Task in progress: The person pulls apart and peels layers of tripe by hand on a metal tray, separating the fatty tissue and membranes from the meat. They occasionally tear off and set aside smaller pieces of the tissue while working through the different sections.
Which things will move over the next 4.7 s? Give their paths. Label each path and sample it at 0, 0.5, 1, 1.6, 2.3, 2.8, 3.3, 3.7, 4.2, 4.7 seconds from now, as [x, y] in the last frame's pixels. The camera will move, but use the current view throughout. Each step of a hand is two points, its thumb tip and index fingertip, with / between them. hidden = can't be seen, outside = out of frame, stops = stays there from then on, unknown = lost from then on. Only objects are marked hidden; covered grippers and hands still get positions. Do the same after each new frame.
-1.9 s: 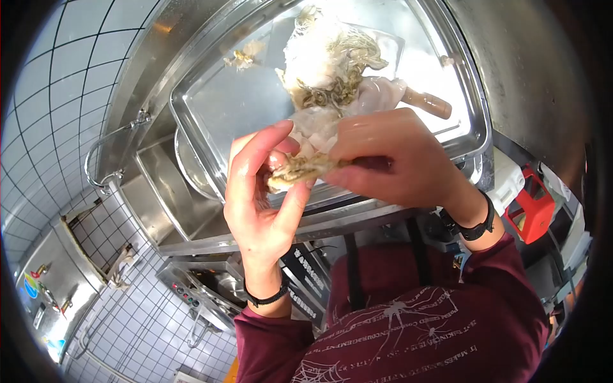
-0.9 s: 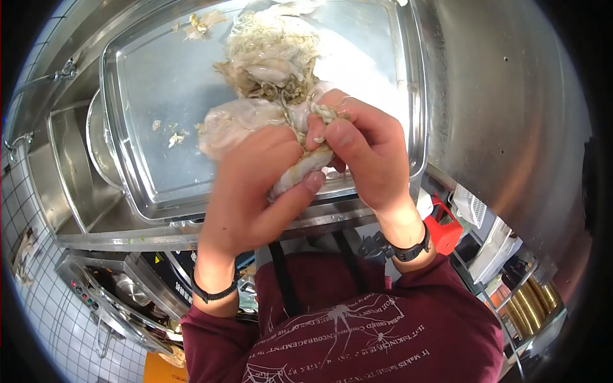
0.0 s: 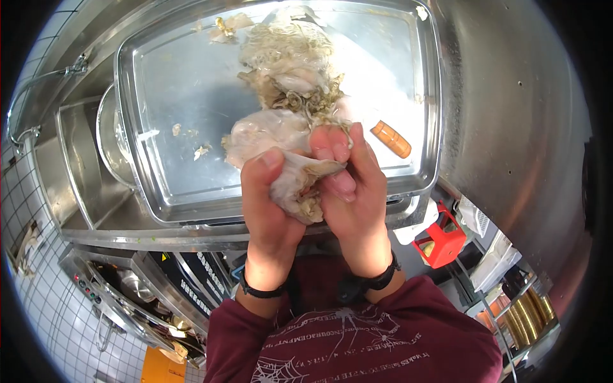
large pale sheet of tripe: [283, 123] [276, 110] [255, 92] [248, 81] [245, 97] [278, 105] [267, 95] [265, 104] [258, 102] [261, 107]
small strip of fatty membrane: [343, 134] [314, 109] [306, 74] [319, 78] [346, 65] [417, 60] hidden hidden hidden hidden
left hand: [265, 149]/[306, 157] [291, 147]/[306, 159] [265, 124]/[276, 153] [252, 105]/[266, 149] [197, 116]/[208, 144] [187, 122]/[205, 122] [216, 129]/[242, 139] [249, 158]/[242, 154] [211, 159]/[235, 174] [275, 180]/[271, 195]
right hand: [364, 122]/[342, 153] [349, 91]/[328, 138] [336, 54]/[301, 102] [353, 41]/[311, 92] [382, 30]/[368, 69] [429, 61]/[418, 57] [270, 156]/[283, 134] [271, 171]/[285, 170] [273, 150]/[271, 145] [263, 167]/[281, 179]

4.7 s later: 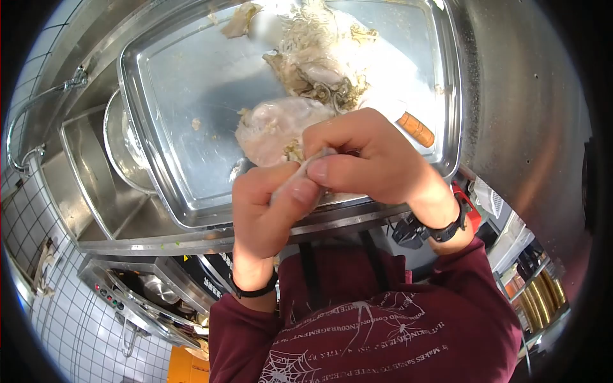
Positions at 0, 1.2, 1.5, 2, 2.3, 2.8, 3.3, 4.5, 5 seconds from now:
large pale sheet of tripe: [299, 110] [281, 102] [286, 105] [292, 109] [295, 107] [299, 110] [281, 128] [312, 132] [322, 125]
left hand: [321, 186]/[312, 199] [203, 128]/[236, 123] [214, 138]/[259, 148] [222, 133]/[261, 157] [226, 131]/[252, 140] [224, 168]/[260, 174] [163, 152]/[201, 161] [286, 274]/[256, 265] [272, 193]/[259, 161]
right hand: [311, 175]/[328, 185] [295, 158]/[288, 131] [278, 182]/[288, 159] [298, 181]/[319, 179] [294, 165]/[310, 169] [283, 156]/[287, 173] [361, 107]/[356, 92] [365, 181]/[356, 149] [365, 186]/[366, 113]

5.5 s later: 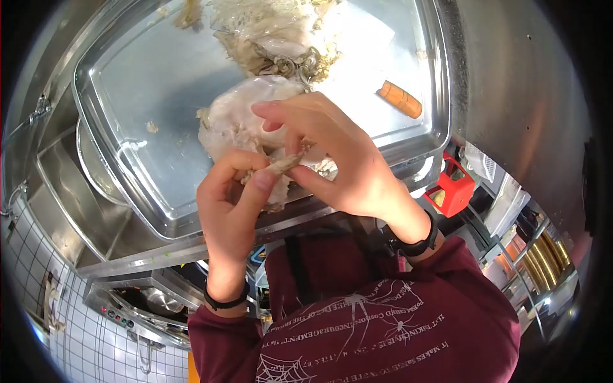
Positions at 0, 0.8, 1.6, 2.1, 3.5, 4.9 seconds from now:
large pale sheet of tripe: [261, 96] [280, 131] [287, 118] [293, 112] [341, 139] [320, 171]
left hand: [269, 174]/[266, 167] [277, 217]/[267, 200] [283, 210]/[300, 175] [283, 201]/[299, 169] [330, 122]/[319, 101] [222, 185]/[217, 161]
right hand: [295, 172]/[264, 126] [339, 187]/[329, 179] [351, 157]/[342, 137] [345, 181]/[349, 173] [396, 191]/[396, 177] [415, 228]/[413, 219]

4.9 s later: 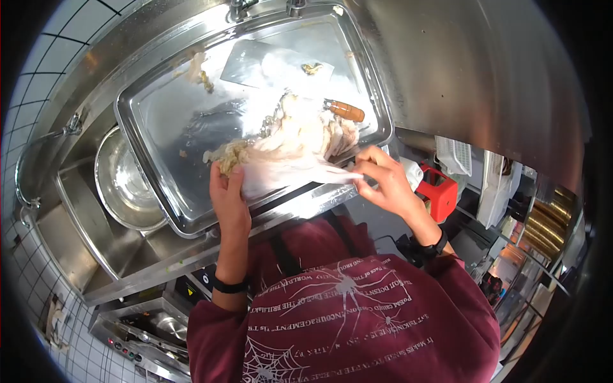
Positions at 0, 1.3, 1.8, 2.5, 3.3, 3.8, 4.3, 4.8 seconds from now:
large pale sheet of tripe: [292, 148] [299, 183] [314, 131] [370, 171] [312, 162] [300, 144] [288, 143] [296, 138]
left hand: [237, 165]/[232, 154] [139, 219]/[132, 192] [123, 133]/[117, 131] [331, 150]/[332, 147] [342, 207]/[337, 204] [290, 194]/[288, 185] [296, 213]/[293, 196] [277, 174]/[275, 158]
right hand: [363, 177]/[360, 172] [402, 106]/[393, 109] [447, 94]/[435, 99] [443, 131]/[433, 140] [382, 126]/[380, 122] [375, 127]/[373, 124] [299, 173]/[297, 160] [313, 182]/[308, 178]

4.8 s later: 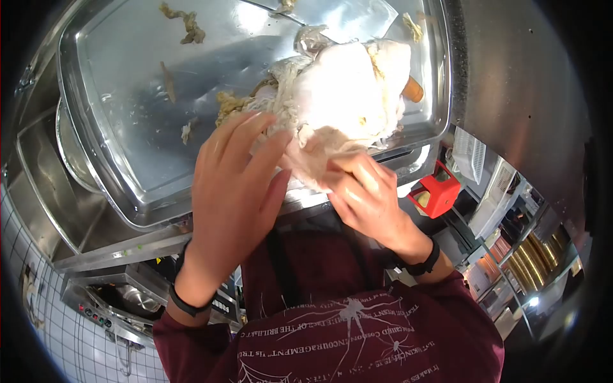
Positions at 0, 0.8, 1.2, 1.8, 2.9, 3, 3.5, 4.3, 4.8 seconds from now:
large pale sheet of tripe: [326, 105] [301, 112] [307, 117] [322, 117] [330, 106] [329, 106] [318, 109] [298, 115] [303, 120]
left hand: [280, 167]/[281, 137] [261, 173]/[259, 154] [280, 179]/[277, 162] [304, 192]/[298, 181] [320, 174]/[317, 167] [319, 178]/[319, 169] [298, 145]/[298, 142] [245, 88]/[263, 98] [244, 100]/[259, 105]
right hand: [336, 184]/[332, 180] [301, 163]/[310, 154] [348, 188]/[350, 178] [387, 135]/[382, 125] [327, 172]/[335, 152] [328, 169]/[338, 150] [337, 130]/[337, 128] [313, 127]/[319, 117] [337, 130]/[325, 122]

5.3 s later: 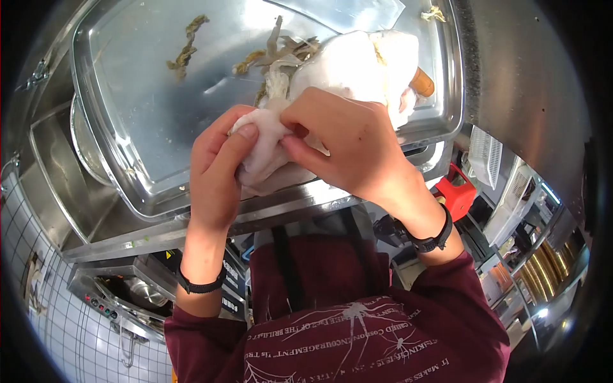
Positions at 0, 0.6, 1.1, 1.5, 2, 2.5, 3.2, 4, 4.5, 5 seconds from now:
large pale sheet of tripe: [311, 86] [289, 114] [280, 125] [284, 122] [289, 122] [306, 105] [303, 91] [300, 112] [293, 127] [268, 146]
left hand: [250, 125]/[271, 119] [228, 108]/[240, 80] [207, 138]/[199, 128] [244, 158]/[236, 145] [200, 149]/[216, 138] [172, 165]/[164, 146] [260, 147]/[276, 133] [294, 187]/[309, 180] [308, 192]/[315, 176] [314, 188]/[294, 159]
right hand: [296, 136]/[294, 121] [352, 113]/[345, 103] [338, 94]/[331, 85] [366, 82]/[364, 58] [370, 137]/[368, 95] [373, 152]/[369, 138] [338, 150]/[323, 111] [329, 195]/[327, 185] [345, 159]/[334, 162] [313, 177]/[309, 168]

